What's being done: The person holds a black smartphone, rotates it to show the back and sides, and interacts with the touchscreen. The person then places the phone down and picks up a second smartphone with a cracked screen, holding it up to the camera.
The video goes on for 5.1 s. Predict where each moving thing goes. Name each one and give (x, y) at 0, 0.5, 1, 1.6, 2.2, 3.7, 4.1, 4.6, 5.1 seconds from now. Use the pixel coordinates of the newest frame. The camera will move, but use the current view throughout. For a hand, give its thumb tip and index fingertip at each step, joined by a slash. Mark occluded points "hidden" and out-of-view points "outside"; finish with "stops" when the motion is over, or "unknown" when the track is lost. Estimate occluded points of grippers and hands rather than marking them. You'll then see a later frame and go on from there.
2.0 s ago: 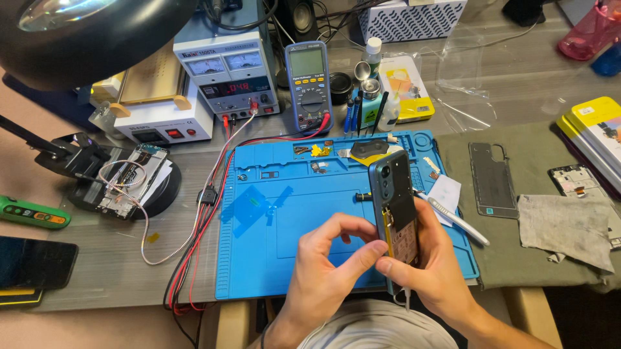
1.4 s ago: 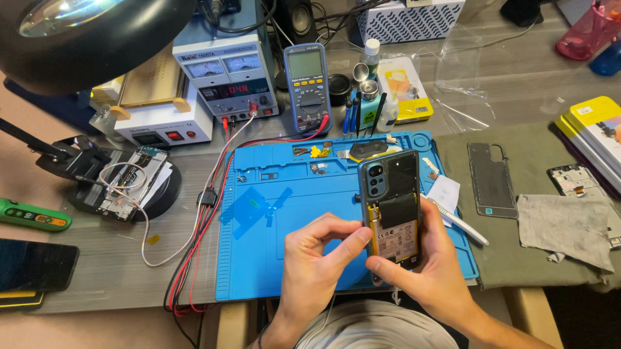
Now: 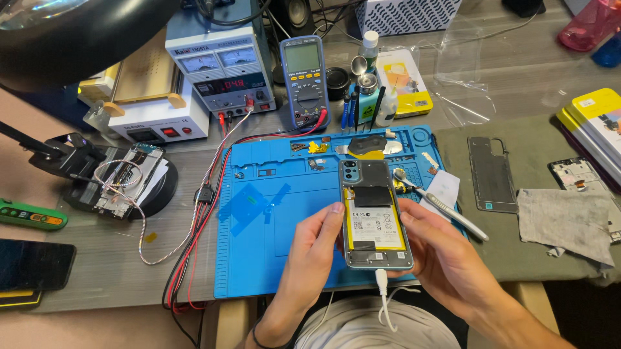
blue smartphone with exposed battery: (374, 214) (376, 216) (371, 213) (373, 202) (345, 200) (372, 231) (368, 228) (373, 232) (384, 239)
white charging cable: (384, 296) (389, 289) (367, 303) (363, 283) (352, 292) (355, 309) stops
left hand: (340, 206)/(367, 213) (343, 206)/(367, 231) (339, 207)/(359, 228) (364, 230)/(342, 180) (319, 203)/(372, 191) (338, 228)/(403, 226) (335, 226)/(397, 215) (340, 232)/(393, 240) (361, 240)/(398, 260)
right hand: (401, 217)/(374, 206) (404, 215)/(381, 211) (402, 224)/(387, 213) (394, 239)/(391, 209) (367, 288)/(358, 270) (399, 263)/(423, 192) (403, 300)/(399, 255) (390, 270)/(407, 213) (382, 278)/(388, 219)

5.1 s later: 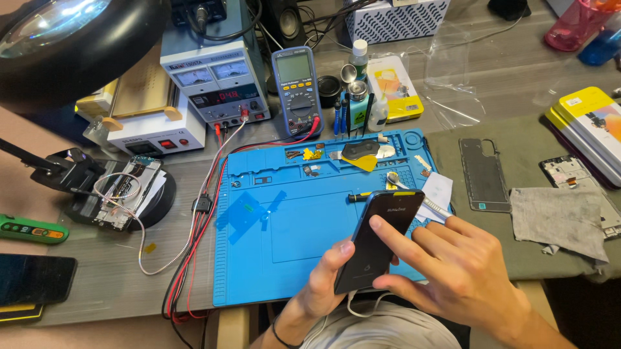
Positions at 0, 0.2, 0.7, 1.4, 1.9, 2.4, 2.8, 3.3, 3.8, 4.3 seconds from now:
left hand: (353, 242)/(390, 261) (346, 240)/(392, 259) (335, 239)/(388, 248) (338, 240)/(393, 260) (336, 241)/(391, 253) (330, 240)/(391, 238) (333, 243)/(391, 250) (344, 246)/(398, 262) (351, 249)/(402, 264) (336, 249)/(394, 259)
right hand: (372, 279)/(377, 221) (374, 278)/(384, 217) (380, 277)/(391, 213) (380, 285)/(392, 219) (375, 286)/(387, 221) (381, 298)/(392, 233) (378, 289)/(395, 223) (383, 304)/(394, 236) (381, 293)/(395, 227) (389, 292)/(405, 225)

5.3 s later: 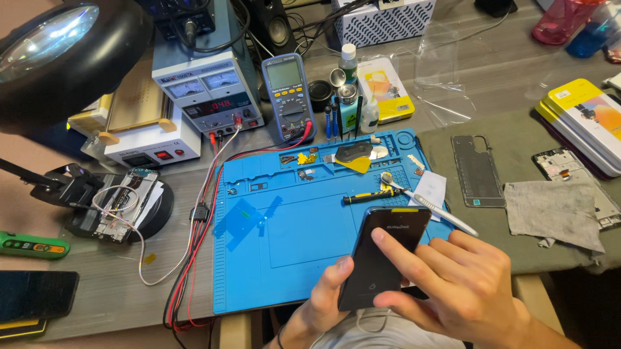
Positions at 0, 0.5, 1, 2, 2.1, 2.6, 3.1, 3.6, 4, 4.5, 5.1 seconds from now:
blue smartphone with exposed battery: (382, 258) (382, 258) (364, 250) (375, 250) (373, 249) (363, 248) (359, 246) (353, 245) (352, 244) (347, 239) (323, 233)
white charging cable: (359, 321) (362, 326) (359, 332) (367, 338) (366, 337) (362, 337) (358, 335) (354, 333) (355, 332) (351, 328) (338, 319)
left hand: (350, 258)/(401, 266) (347, 257)/(403, 268) (324, 248)/(393, 244) (343, 241)/(397, 249) (340, 242)/(397, 254) (328, 242)/(393, 244) (322, 242)/(391, 236) (317, 242)/(387, 226) (317, 242)/(387, 225) (312, 238)/(378, 218) (288, 239)/(344, 210)
right hand: (375, 301)/(381, 234) (374, 300)/(380, 233) (385, 287)/(397, 217) (386, 293)/(370, 213) (394, 294)/(371, 214) (420, 302)/(388, 215) (441, 334)/(392, 234) outside/(373, 295) (383, 316)/(364, 312) outside/(380, 266) (388, 317)/(365, 294)

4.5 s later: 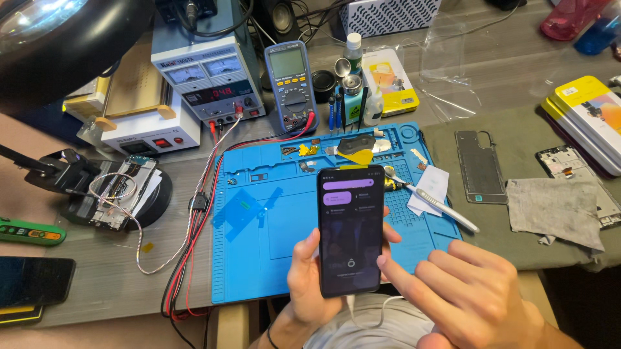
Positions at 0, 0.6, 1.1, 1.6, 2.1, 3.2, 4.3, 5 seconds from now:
blue smartphone with exposed battery: (350, 231) (326, 224) (311, 227) (302, 236) (296, 240) (283, 254) (173, 245) outside
white charging cable: (353, 319) (340, 310) (335, 311) (329, 320) (328, 324) (321, 336) (235, 323) outside
left hand: (315, 229)/(382, 210) (291, 228)/(348, 201) (276, 231)/(340, 202) (268, 242)/(327, 212) (262, 246)/(319, 210) (246, 268)/(299, 217) (179, 247)/(136, 217) outside
right hand: outside/(384, 258) (392, 308)/(367, 286) (386, 313)/(361, 288) (381, 334)/(356, 291) outside/(349, 295) outside/(338, 303) (361, 338)/(339, 276) outside/(299, 330)

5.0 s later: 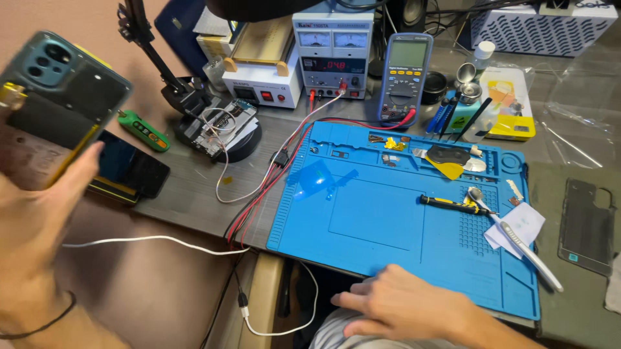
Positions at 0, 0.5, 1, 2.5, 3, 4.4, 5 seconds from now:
blue smartphone with exposed battery: (53, 111) (47, 122) (40, 134) (191, 183) (195, 180) (198, 188) (198, 188)
black smartphone with cracked screen: (131, 165) (131, 165) (131, 165) (131, 165) (131, 165) (248, 172) (453, 199)
white charging cable: (146, 238) (139, 240) (131, 242) (213, 277) (215, 272) (183, 236) (183, 236)
right hand: (344, 333)/(338, 303) (304, 310)/(301, 307) (269, 300)/(274, 295) (226, 317)/(244, 306) (229, 319)/(247, 309) (387, 268)/(373, 264) (486, 197)/(439, 181)

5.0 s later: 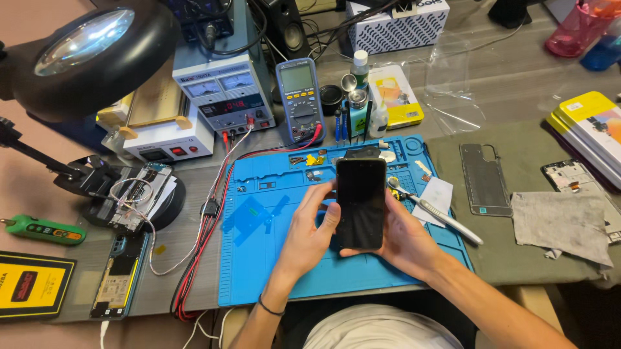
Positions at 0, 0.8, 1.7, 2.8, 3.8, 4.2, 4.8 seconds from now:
black smartphone with cracked screen: (361, 205) (351, 217) (355, 209) stops
left hand: (338, 201)/(344, 179) (318, 215)/(325, 169) (341, 232)/(330, 171) (341, 245)/(328, 172) (345, 239)/(329, 172) (340, 243)/(329, 172) (347, 237)/(329, 175)
right hand: (388, 192)/(350, 189) (380, 199)/(336, 202) (354, 258)/(346, 199) (358, 251)/(343, 199) (358, 247)/(343, 199) (361, 253)/(344, 202) (358, 241)/(344, 202)

